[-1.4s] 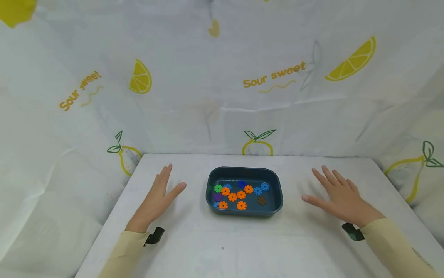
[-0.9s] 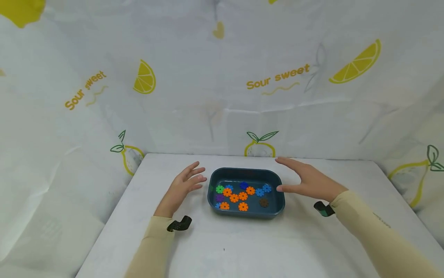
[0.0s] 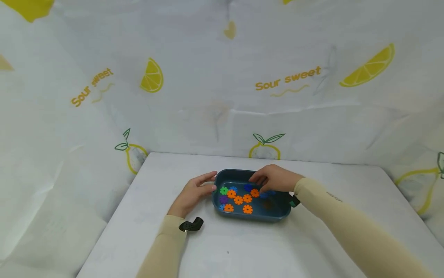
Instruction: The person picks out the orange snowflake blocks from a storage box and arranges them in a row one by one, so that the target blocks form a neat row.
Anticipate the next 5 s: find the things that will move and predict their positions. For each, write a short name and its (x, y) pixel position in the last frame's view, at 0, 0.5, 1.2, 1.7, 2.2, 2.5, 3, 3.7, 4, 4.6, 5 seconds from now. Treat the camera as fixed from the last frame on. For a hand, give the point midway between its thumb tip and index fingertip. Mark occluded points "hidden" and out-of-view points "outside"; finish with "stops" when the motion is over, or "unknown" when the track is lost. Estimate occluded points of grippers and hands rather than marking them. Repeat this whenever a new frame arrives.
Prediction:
orange snowflake block: (255, 193) (255, 193) (254, 193) (252, 190) (262, 180) (277, 179) (305, 189) (306, 198) stops
right hand: (259, 188) (257, 192) (257, 195) (256, 194) (266, 183) (282, 181) (310, 192) (311, 202) stops

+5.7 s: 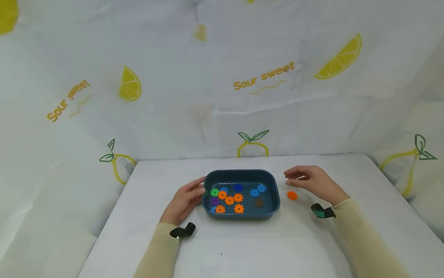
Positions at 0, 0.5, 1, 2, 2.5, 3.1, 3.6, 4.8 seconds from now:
orange snowflake block: (222, 195) (222, 195) (222, 195) (220, 195) (220, 192) (240, 180) (278, 180) (302, 193)
right hand: (290, 179) (234, 183) (224, 193) (221, 195) (221, 193) (244, 182) (283, 182) (307, 194)

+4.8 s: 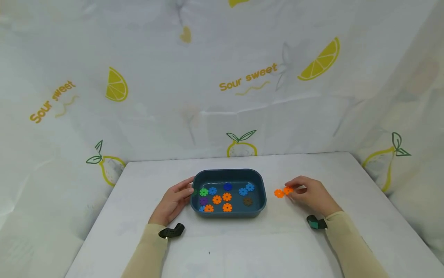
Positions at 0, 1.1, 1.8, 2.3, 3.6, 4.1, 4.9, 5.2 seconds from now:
orange snowflake block: (227, 197) (227, 197) (227, 197) (227, 197) (225, 194) (227, 185) (267, 178) (285, 184)
right hand: (293, 191) (292, 189) (234, 181) (228, 195) (227, 196) (230, 188) (273, 180) (289, 186)

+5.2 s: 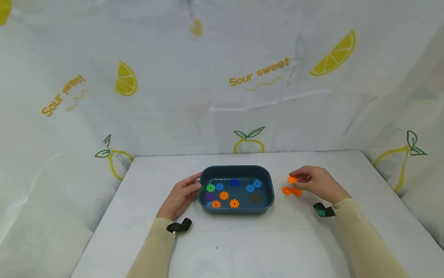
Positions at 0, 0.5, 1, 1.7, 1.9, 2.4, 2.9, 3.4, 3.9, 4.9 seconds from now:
orange snowflake block: (293, 180) (305, 187) (306, 189) stops
orange snowflake block: (224, 195) (224, 195) (224, 195) (224, 195) (224, 195) (224, 195) (224, 195) (224, 195) (223, 195) (223, 186)
right hand: (297, 181) (310, 189) (310, 190) (311, 191) (311, 191) (290, 174) (241, 175) (227, 192) (226, 197) (225, 188)

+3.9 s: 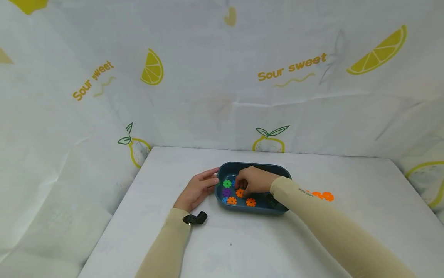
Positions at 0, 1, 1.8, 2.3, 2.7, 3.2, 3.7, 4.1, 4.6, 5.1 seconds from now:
orange snowflake block: (240, 192) (240, 183) (278, 171) (315, 182) (334, 189) (340, 193) (340, 193) (341, 194) (342, 193) (341, 197)
right hand: (243, 195) (244, 185) (284, 175) (321, 185) (338, 192) (345, 195) (345, 196) (345, 196) (345, 196) (340, 186)

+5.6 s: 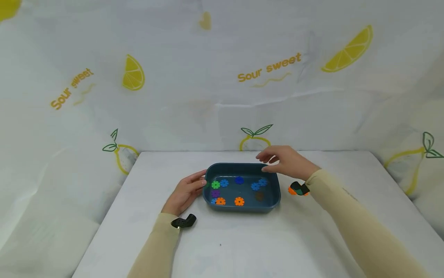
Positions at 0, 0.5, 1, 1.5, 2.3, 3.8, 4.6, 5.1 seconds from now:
orange snowflake block: (239, 202) (239, 202) (239, 202) (238, 201) (245, 178) (335, 183) (335, 188) (334, 187)
right hand: (265, 166) (241, 186) (239, 201) (241, 203) (249, 182) (340, 186) stops

